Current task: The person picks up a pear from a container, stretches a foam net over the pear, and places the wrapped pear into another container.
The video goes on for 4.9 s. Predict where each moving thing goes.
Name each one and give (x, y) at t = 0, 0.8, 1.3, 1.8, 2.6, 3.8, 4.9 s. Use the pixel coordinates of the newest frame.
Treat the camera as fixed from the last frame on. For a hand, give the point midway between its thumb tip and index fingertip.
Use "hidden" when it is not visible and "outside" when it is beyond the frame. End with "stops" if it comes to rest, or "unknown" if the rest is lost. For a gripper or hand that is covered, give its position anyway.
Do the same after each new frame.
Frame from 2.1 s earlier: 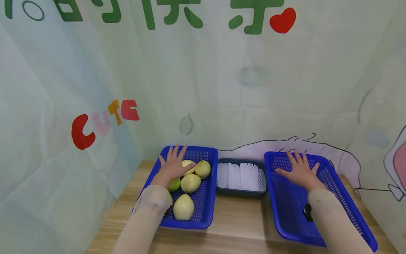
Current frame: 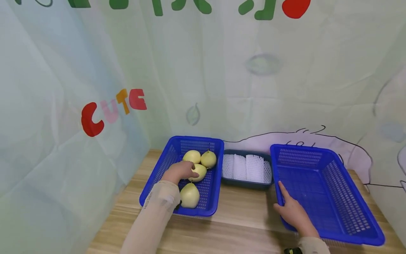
pale yellow pear: (190, 195) (191, 196) (191, 195) (200, 178) (227, 174) (245, 186) (246, 199)
left hand: (189, 173) (186, 190) (187, 189) (198, 173) (220, 170) (238, 183) (239, 197)
right hand: (269, 191) (269, 191) (269, 191) (268, 191) (266, 179) stops

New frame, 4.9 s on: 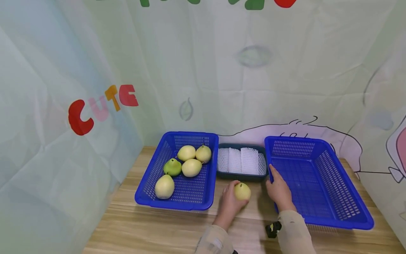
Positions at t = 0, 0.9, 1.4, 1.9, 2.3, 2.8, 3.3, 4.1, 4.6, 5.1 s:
white foam net: (249, 161) (249, 161) (249, 161) (249, 161) (249, 161) (248, 159) (247, 158) (235, 163) (229, 168) (227, 173)
left hand: (235, 190) (236, 190) (212, 175) (209, 178) (210, 178) (210, 179) (210, 178) (211, 168) (213, 167) (220, 167)

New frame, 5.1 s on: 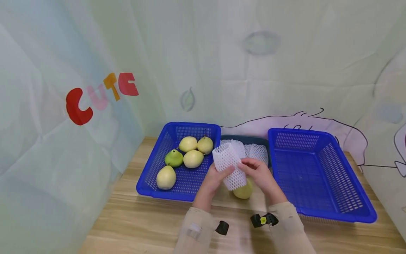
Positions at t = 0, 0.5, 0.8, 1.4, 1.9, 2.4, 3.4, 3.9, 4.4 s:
pale yellow pear: (243, 188) (241, 187) (243, 185) (246, 152) (241, 160) (238, 161) (241, 165) stops
white foam net: (229, 166) (218, 166) (221, 167) (228, 171) (225, 171) (225, 171) (227, 169) (229, 167) (235, 168)
left hand: (222, 160) (213, 161) (217, 164) (225, 168) (225, 169) (226, 167) (222, 165) (215, 165) (225, 167)
right hand: (232, 162) (234, 183) (236, 181) (240, 150) (233, 156) (228, 157) (233, 153) (235, 156) (233, 158)

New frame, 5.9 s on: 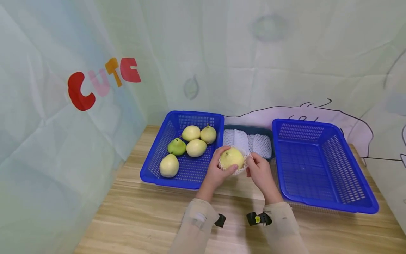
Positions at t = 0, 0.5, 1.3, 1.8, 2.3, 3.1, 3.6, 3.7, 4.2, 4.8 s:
pale yellow pear: (232, 159) (231, 159) (235, 163) (235, 166) (239, 157) (240, 169) (235, 177) (235, 175) (237, 159) (236, 154)
white foam net: (233, 168) (235, 161) (237, 165) (235, 167) (240, 158) (240, 168) (235, 174) (235, 173) (238, 157) (238, 151)
left hand: (226, 156) (224, 158) (220, 154) (221, 157) (218, 150) (224, 156) (220, 155) (221, 153) (226, 157) (225, 155)
right hand: (239, 161) (238, 156) (228, 163) (224, 164) (233, 152) (235, 153) (228, 158) (230, 156) (243, 143) (230, 152)

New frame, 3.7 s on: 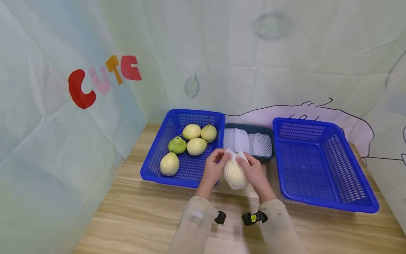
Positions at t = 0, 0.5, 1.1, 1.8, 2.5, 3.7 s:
pale yellow pear: (235, 174) (238, 158) (236, 153) (285, 123) (297, 133) (288, 138)
white foam net: (235, 171) (239, 155) (238, 150) (288, 120) (300, 131) (288, 136)
left hand: (221, 152) (227, 156) (225, 154) (213, 164) stops
right hand: (231, 154) (243, 142) (230, 151) (277, 121) (291, 132) (282, 138)

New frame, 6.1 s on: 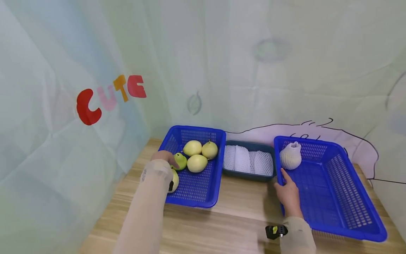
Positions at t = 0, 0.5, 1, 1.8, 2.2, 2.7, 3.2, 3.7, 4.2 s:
pale yellow pear: (173, 181) (175, 178) (177, 176) (181, 166) (189, 160) (197, 164) (214, 167) (228, 171) (236, 172)
left hand: (168, 164) (169, 170) (169, 172) (178, 164) (184, 157) (190, 161) (208, 163) (222, 166) (229, 168)

